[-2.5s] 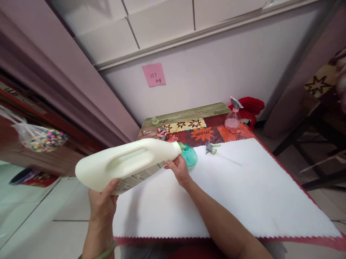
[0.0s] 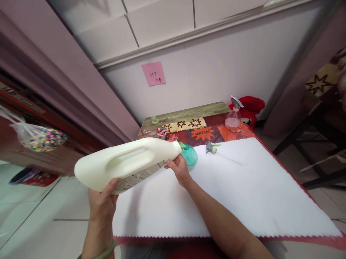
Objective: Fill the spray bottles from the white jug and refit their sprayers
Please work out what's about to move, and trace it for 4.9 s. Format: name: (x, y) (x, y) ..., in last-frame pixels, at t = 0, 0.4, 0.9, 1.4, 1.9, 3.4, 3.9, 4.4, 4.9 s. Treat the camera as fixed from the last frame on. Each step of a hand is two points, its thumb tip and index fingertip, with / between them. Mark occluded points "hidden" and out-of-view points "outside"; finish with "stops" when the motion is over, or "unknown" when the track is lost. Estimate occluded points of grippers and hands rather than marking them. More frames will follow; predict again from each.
white plastic jug: (128, 165) (127, 165) (127, 165) (127, 164) (127, 165) (129, 169) (135, 165) (128, 169) (129, 167)
left hand: (120, 175)/(111, 166) (119, 174)/(110, 166) (120, 174)/(110, 165) (119, 175)/(110, 166) (120, 175)/(110, 165) (119, 181)/(111, 168) (120, 177)/(128, 168) (129, 189)/(120, 187) (191, 164)/(175, 153)
right hand: (165, 161)/(167, 153) (165, 161)/(168, 153) (165, 161)/(168, 153) (165, 161)/(168, 153) (165, 161)/(168, 153) (162, 163)/(167, 153) (126, 172)/(138, 142) (131, 178)/(139, 151) (220, 152)/(220, 150)

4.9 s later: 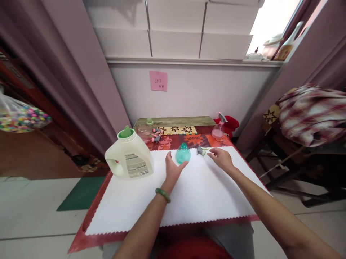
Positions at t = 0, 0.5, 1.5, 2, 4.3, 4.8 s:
teal spray bottle: (183, 154) (183, 154) (183, 154) (187, 164) (192, 178) (192, 177)
grey and green sprayer head: (201, 151) (201, 150) (198, 122) (192, 132) (201, 141) (202, 143)
left hand: (186, 161)/(172, 152) (189, 159)/(178, 150) (190, 160)/(179, 151) (191, 171)/(181, 158) (182, 166)/(202, 174) unknown
right hand: (209, 153)/(209, 152) (202, 154)/(202, 153) (193, 128)/(193, 126) (191, 138)/(188, 135) (206, 145)/(198, 145) (204, 147)/(197, 149)

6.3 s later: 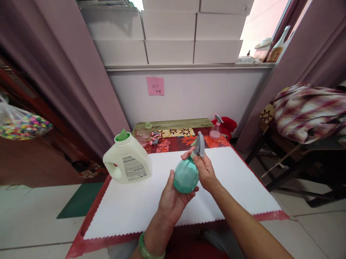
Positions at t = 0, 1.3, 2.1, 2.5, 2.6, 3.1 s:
right hand: (194, 156)/(189, 153) (196, 149)/(192, 149) (197, 150)/(191, 150) (197, 150)/(192, 151) (197, 152)/(192, 151) (197, 148)/(190, 149)

